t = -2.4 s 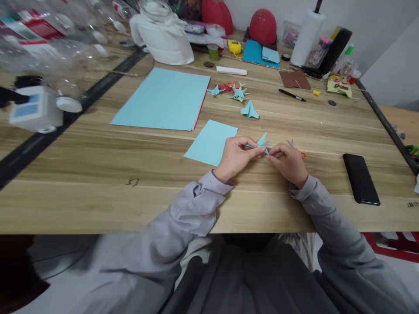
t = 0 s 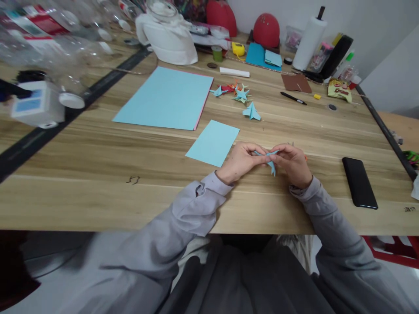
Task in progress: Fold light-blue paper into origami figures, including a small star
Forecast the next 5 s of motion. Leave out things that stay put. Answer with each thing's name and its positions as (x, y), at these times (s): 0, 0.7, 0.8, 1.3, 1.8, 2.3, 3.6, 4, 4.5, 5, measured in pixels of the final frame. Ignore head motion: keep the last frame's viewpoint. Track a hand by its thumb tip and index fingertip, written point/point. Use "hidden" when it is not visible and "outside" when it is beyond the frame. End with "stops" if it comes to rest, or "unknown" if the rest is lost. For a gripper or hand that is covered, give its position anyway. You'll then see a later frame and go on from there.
left hand: (277, 159)/(269, 160) (273, 158)/(266, 158) (272, 158)/(266, 159) (273, 160)/(267, 161) (276, 160)/(258, 148) (277, 161)/(259, 150) (276, 152)/(268, 153) (265, 134)/(266, 146) (274, 152)/(266, 152) (272, 145)/(262, 156)
right hand: (270, 157)/(270, 153) (268, 158)/(269, 155) (268, 158)/(269, 156) (268, 155)/(271, 161) (275, 151)/(274, 160) (277, 147)/(271, 160) (268, 162)/(274, 160) (271, 158)/(277, 159) stops

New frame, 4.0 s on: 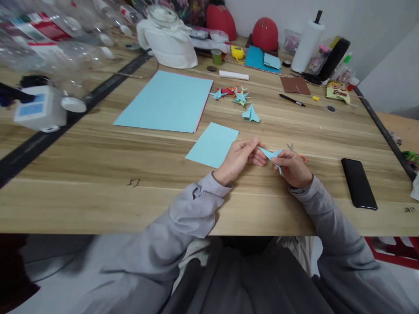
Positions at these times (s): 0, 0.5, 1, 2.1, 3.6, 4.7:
left hand: (264, 136)/(265, 148) (273, 154)/(265, 154) (271, 147)/(261, 158) (263, 135)/(261, 158) (273, 160)/(267, 159) (274, 160)/(266, 161)
right hand: (270, 160)/(276, 161) (272, 160)/(277, 162) (270, 161)/(276, 161) (267, 162)/(274, 161) (261, 166)/(270, 168) (262, 164)/(267, 167)

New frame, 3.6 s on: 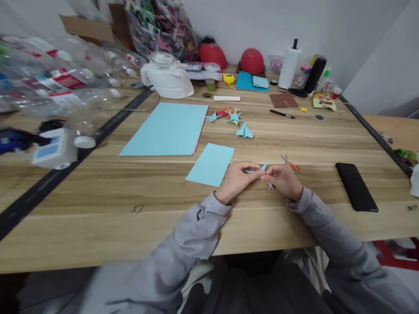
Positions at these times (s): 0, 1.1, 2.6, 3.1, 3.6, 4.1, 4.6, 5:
left hand: (268, 172)/(262, 172) (268, 173)/(261, 174) (269, 172)/(255, 178) (266, 166)/(262, 171) (257, 156)/(256, 162) (266, 169)/(258, 165) (265, 171)/(259, 170) (258, 173)/(259, 172)
right hand: (257, 180)/(266, 181) (258, 178)/(264, 180) (261, 172)/(266, 178) (259, 174)/(267, 178) (261, 171)/(267, 176) (265, 167)/(268, 165) (262, 173)/(266, 168) (263, 172)/(265, 171)

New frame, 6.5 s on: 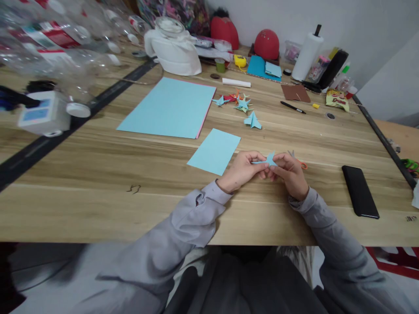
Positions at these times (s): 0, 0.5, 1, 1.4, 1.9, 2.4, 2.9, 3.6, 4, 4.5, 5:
left hand: (274, 166)/(267, 167) (274, 166)/(271, 163) (274, 164)/(272, 159) (273, 164)/(271, 160) (273, 162)/(272, 158) (272, 162)/(272, 158) (271, 160)/(274, 156) (267, 158)/(272, 155) (270, 159)/(270, 155) (267, 157)/(269, 155) (279, 161)/(276, 166)
right hand: (269, 166)/(273, 163) (273, 165)/(278, 163) (273, 165)/(278, 163) (270, 165)/(276, 163) (275, 162)/(281, 160) (274, 163)/(279, 161) (280, 162)/(284, 162) (279, 162)/(283, 161) (280, 161)/(284, 161) (280, 162)/(284, 161) (276, 165)/(277, 166)

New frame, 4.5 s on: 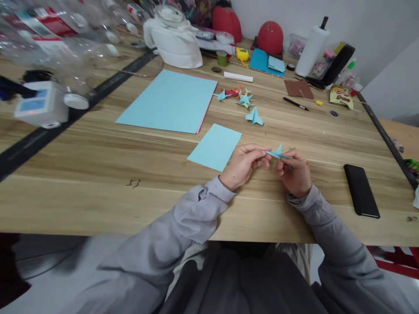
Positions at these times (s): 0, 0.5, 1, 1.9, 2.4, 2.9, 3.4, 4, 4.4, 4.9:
light-blue origami star: (278, 154) (276, 155) (275, 159) (270, 162) (271, 160) (272, 161) (271, 161) (270, 161) (273, 159) (272, 158)
left hand: (268, 154)/(270, 152) (281, 158)/(277, 163) (282, 162)/(276, 164) (279, 166)/(274, 167) (277, 165)/(274, 166) (282, 165)/(271, 170) (282, 164)/(270, 172) (283, 164)/(267, 172) (284, 171)/(277, 164) (278, 161)/(268, 164)
right hand: (281, 159)/(286, 158) (277, 162)/(278, 163) (275, 164)/(277, 165) (275, 165)/(273, 164) (275, 165)/(278, 165) (277, 164)/(281, 158) (275, 164)/(277, 162) (274, 161)/(274, 171) (279, 158)/(278, 168) (273, 160)/(271, 169)

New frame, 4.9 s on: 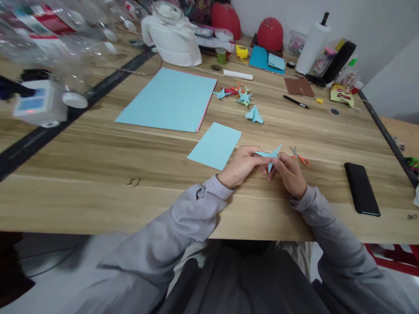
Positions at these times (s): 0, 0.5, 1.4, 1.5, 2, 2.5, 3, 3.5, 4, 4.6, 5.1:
left hand: (279, 159)/(268, 162) (278, 154)/(266, 164) (276, 150)/(267, 163) (276, 149)/(267, 163) (271, 148)/(265, 159) (267, 147)/(265, 159) (271, 140)/(268, 159) (278, 152)/(267, 164) (277, 151)/(269, 164) (278, 154)/(271, 164) (275, 162)/(267, 170)

